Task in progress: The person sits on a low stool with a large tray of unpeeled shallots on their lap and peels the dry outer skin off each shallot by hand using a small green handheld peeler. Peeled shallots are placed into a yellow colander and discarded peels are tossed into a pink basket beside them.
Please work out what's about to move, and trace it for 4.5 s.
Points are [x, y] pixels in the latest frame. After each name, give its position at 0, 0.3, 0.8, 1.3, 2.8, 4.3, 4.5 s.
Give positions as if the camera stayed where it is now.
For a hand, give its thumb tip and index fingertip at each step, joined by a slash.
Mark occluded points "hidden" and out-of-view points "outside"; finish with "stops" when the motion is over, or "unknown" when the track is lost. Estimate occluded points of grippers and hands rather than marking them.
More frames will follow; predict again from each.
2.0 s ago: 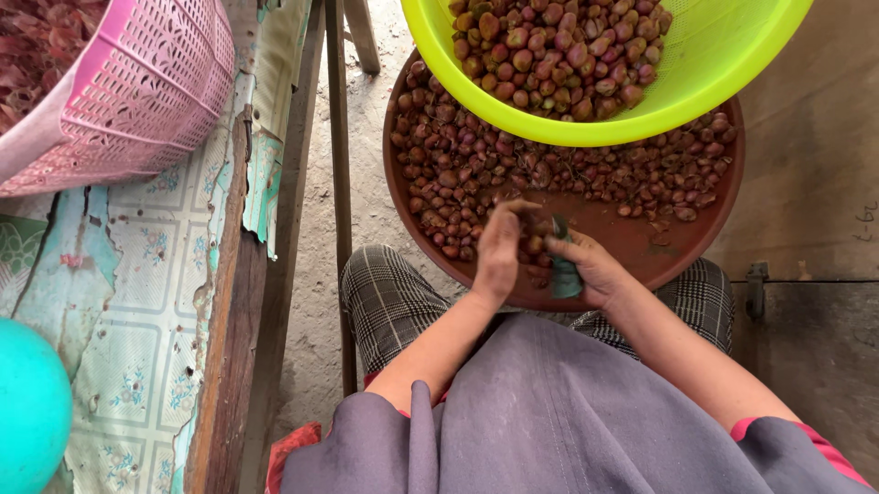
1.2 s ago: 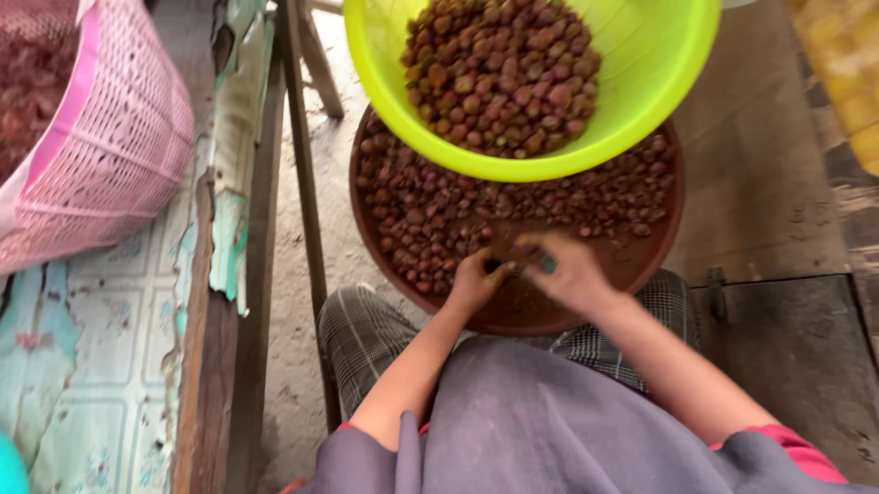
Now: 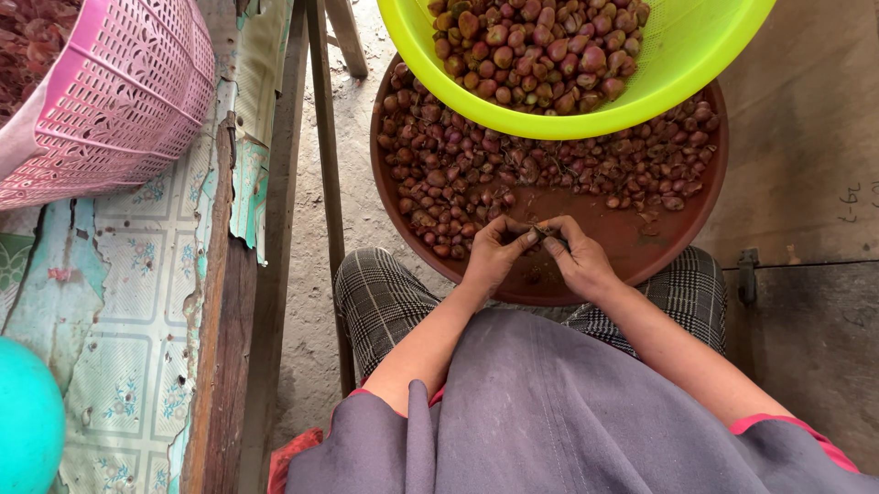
small green-handled peeling knife: [552, 239] [552, 241] [551, 243] [563, 244] [544, 239] [575, 209] [555, 222]
small reddish shallot: hidden hidden hidden hidden hidden [498, 196] [517, 220]
left hand: [532, 235]/[528, 233] [542, 249]/[537, 242] [534, 245]/[528, 230] [527, 241]/[528, 238] [509, 220]/[512, 213] [508, 221]/[510, 204] [517, 223]/[513, 208]
right hand: [548, 241]/[546, 229] [549, 232]/[546, 229] [549, 236]/[545, 230] [541, 249]/[544, 240] [538, 238]/[536, 224] [553, 217]/[552, 197] [535, 231]/[535, 205]

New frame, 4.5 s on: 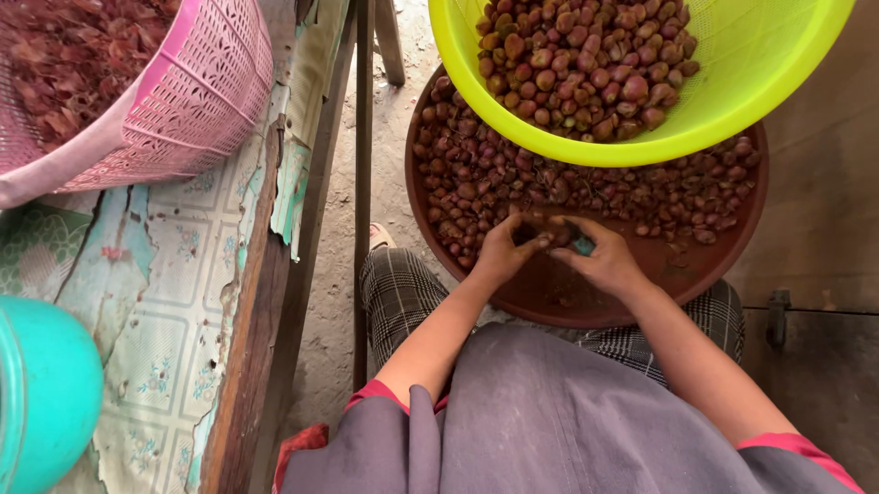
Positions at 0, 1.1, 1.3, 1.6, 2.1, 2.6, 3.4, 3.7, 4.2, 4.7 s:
small green-handled peeling knife: [580, 243] hidden hidden hidden [584, 263] [590, 259] [629, 249] [614, 245] [580, 249] [569, 258]
small reddish shallot: [541, 237] [545, 241] [545, 246] [548, 253] [552, 251] [558, 252] hidden hidden hidden hidden
left hand: [541, 240]/[538, 225] [542, 242]/[537, 239] [543, 246]/[539, 242] [548, 255]/[543, 249] [557, 263]/[541, 227] [561, 264]/[554, 235] [523, 237]/[518, 227] [518, 247]/[523, 239] [549, 259]/[544, 251] [545, 259]/[539, 254]
right hand: [559, 250]/[561, 225] [558, 250]/[553, 233] [557, 251]/[553, 240] [558, 251]/[556, 244] [576, 248]/[565, 237] [571, 253]/[568, 242] [619, 231]/[605, 218] [589, 227]/[582, 205] [561, 249]/[559, 240] [561, 261]/[558, 245]

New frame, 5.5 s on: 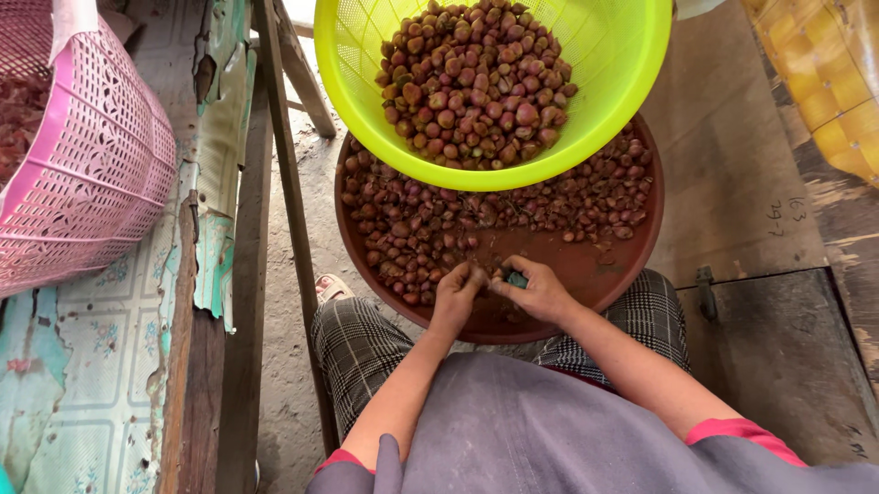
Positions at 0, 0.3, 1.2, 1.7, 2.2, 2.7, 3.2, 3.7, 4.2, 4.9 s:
small green-handled peeling knife: [515, 279] [540, 250] [529, 258] [519, 262] [519, 274] [532, 259] [539, 259] [522, 262] [525, 261] [516, 267]
left hand: [481, 273]/[484, 274] [457, 253]/[448, 253] [497, 258]/[494, 251] [495, 257]/[492, 252] [504, 265]/[499, 258] [496, 266]/[493, 266] [454, 252]/[456, 243] [487, 261]/[484, 261] [496, 267]/[496, 263] [497, 267]/[488, 263]
right hand: [493, 286]/[498, 280] [520, 267]/[516, 257] [515, 256]/[511, 246] [513, 267]/[510, 249] [511, 256]/[506, 246] [511, 267]/[515, 234] [521, 266]/[522, 245] [497, 268]/[500, 260] [502, 267]/[507, 261] [514, 270]/[507, 255]

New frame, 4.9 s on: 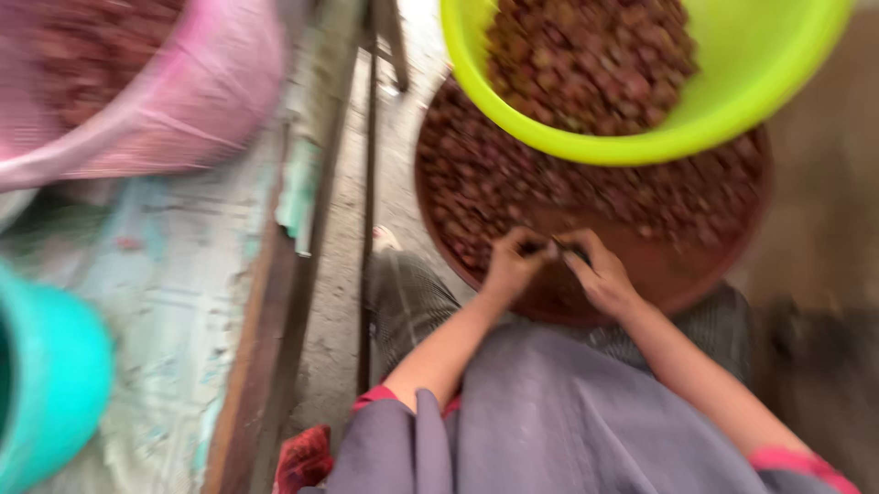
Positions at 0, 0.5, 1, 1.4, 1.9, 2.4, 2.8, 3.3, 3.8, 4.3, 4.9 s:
small green-handled peeling knife: [574, 254] [594, 234] [639, 206] [603, 227] [570, 254] [557, 245] [558, 250] [574, 259] [568, 246] [571, 255] [561, 251]
small reddish shallot: hidden hidden hidden [518, 224] [537, 232] [542, 239] [549, 253] hidden hidden hidden hidden
left hand: [554, 249]/[546, 244] [564, 227]/[559, 216] [504, 223]/[503, 212] [529, 231]/[526, 217] [533, 237]/[530, 227] [537, 240]/[533, 233] [546, 255]/[541, 248] [501, 222]/[503, 214] [538, 252]/[525, 236] [546, 246]/[539, 239] [547, 255]/[540, 251]
right hand: [571, 256]/[567, 240] [581, 216]/[577, 219] [626, 180]/[603, 159] [579, 229]/[578, 204] [562, 243]/[557, 224] [557, 252]/[551, 234] [557, 251]/[552, 243] [569, 248]/[563, 230] [553, 251]/[551, 234] [567, 248]/[557, 231] [556, 251]/[553, 243]

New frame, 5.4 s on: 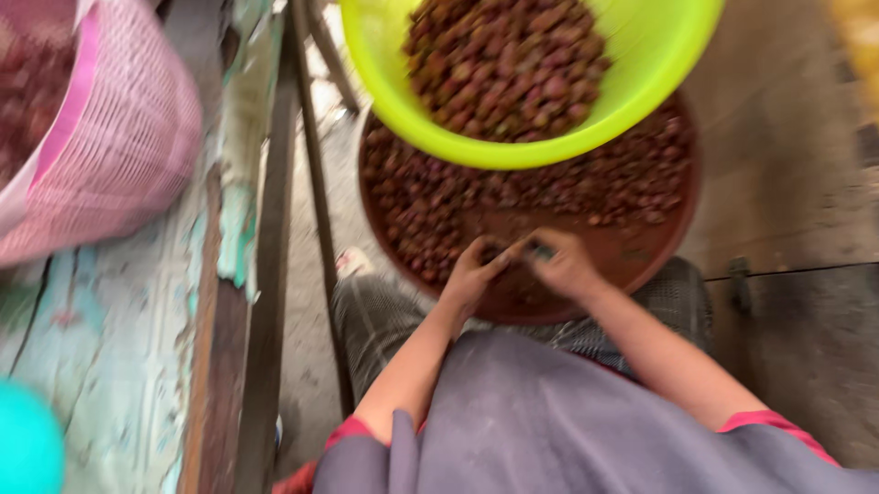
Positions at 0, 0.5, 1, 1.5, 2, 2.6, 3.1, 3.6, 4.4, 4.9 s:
small green-handled peeling knife: [541, 251] [543, 261] [549, 255] [547, 267] [544, 262] [549, 269] [545, 269] [551, 276] [539, 254] [537, 247]
right hand: [518, 251]/[517, 245] [534, 250]/[523, 243] [523, 261]/[527, 246] [538, 262]/[528, 240] [538, 256]/[525, 239] [539, 259]/[528, 241] [538, 258]/[525, 245] [541, 262]/[527, 245] [536, 250]/[525, 234] [533, 244]/[523, 231]

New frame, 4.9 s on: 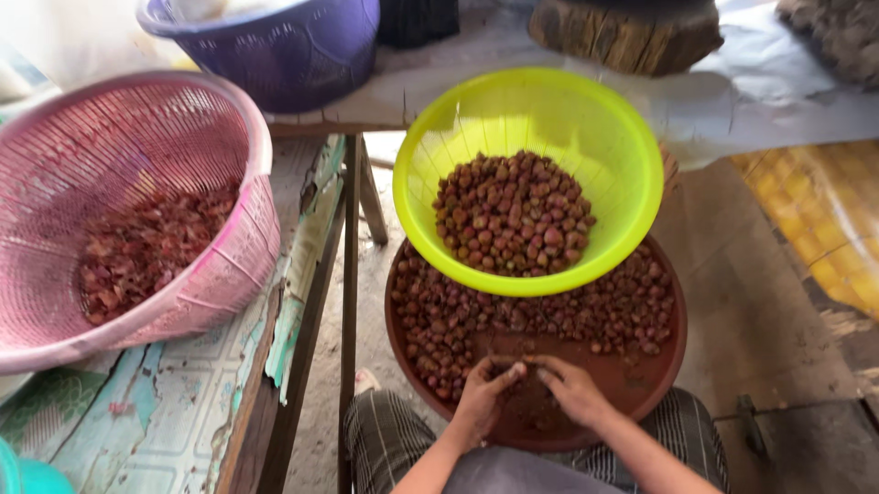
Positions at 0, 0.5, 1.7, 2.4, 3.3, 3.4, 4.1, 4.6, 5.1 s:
small green-handled peeling knife: [547, 376] [518, 354] [523, 361] [560, 371] [565, 385] [570, 384] [587, 333] [593, 225] [567, 345]
small reddish shallot: hidden hidden [509, 361] [528, 360] [536, 371] [540, 367] hidden hidden hidden
left hand: [512, 367]/[513, 361] [472, 353]/[475, 364] [506, 363]/[502, 358] [519, 363]/[523, 356] [489, 348]/[524, 339] [512, 353]/[523, 349] [526, 365]/[529, 360] [530, 373]/[530, 368] [458, 328]/[455, 317]
right hand: [542, 373]/[532, 359] [515, 366]/[514, 344] [520, 365]/[520, 350] [542, 373]/[538, 348] [544, 364]/[537, 358] [555, 357]/[544, 354] [568, 310]/[562, 301] [577, 229]/[562, 180] [561, 351]/[534, 324]

